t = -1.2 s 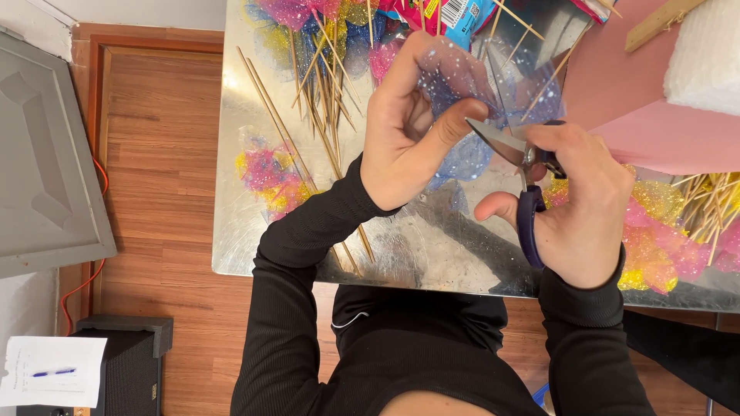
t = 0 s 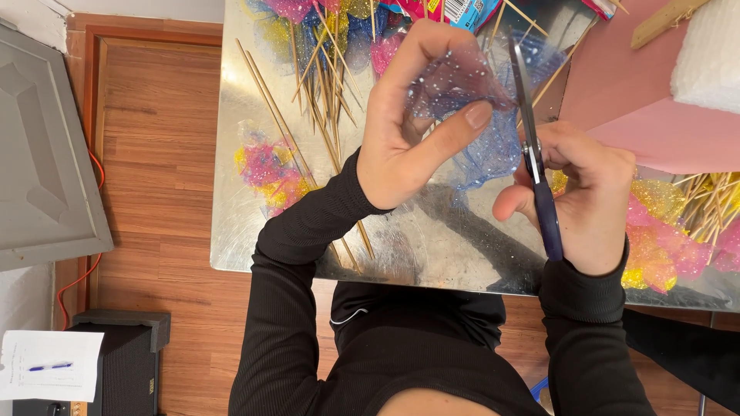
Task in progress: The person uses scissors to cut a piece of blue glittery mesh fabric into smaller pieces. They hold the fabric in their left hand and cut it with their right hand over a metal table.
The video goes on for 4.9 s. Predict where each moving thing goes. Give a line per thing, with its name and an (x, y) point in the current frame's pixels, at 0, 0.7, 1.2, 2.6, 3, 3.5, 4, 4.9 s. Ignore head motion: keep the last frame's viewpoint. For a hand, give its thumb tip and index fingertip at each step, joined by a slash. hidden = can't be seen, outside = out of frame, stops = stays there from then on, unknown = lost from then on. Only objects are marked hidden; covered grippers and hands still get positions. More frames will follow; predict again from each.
scissors with dark blue handles: (533, 156) (529, 161) (535, 163) (574, 169) (514, 206) (546, 271) (671, 297) (664, 287)
blue glittery mesh piece: (468, 83) (440, 91) (458, 87) (449, 129) (476, 174) (533, 187) (631, 227) (630, 221)
stack of blue mesh cutouts: (483, 156) (483, 156) (483, 156) (483, 156) (483, 156) (495, 225) hidden hidden
left hand: (488, 110)/(476, 69) (474, 89)/(471, 81) (481, 98)/(480, 88) (479, 139)/(471, 134) (508, 180)/(509, 167) (560, 192)/(537, 189) (633, 228)/(625, 226) (589, 228)/(615, 168)
right hand: (493, 209)/(512, 151) (479, 213)/(508, 168) (508, 230)/(510, 165) (527, 228)/(543, 168) (486, 271)/(504, 198) (494, 277)/(531, 265) (625, 300)/(665, 304) (621, 284)/(665, 291)

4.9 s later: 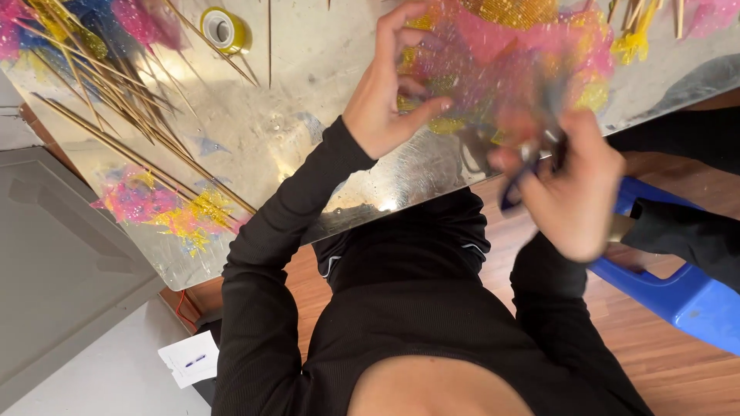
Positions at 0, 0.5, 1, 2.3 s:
scissors with dark blue handles: (548, 136) (561, 69) (474, 157) (255, 190)
blue glittery mesh piece: (457, 79) (470, 69) (470, 69) hidden
left hand: (449, 98)/(415, 9) (429, 73)/(425, 36) (366, 167)/(312, 125) (222, 213)/(206, 198)
right hand: (499, 155)/(546, 143) (531, 91)/(571, 86) (463, 162)/(473, 150) (268, 211)/(258, 184)

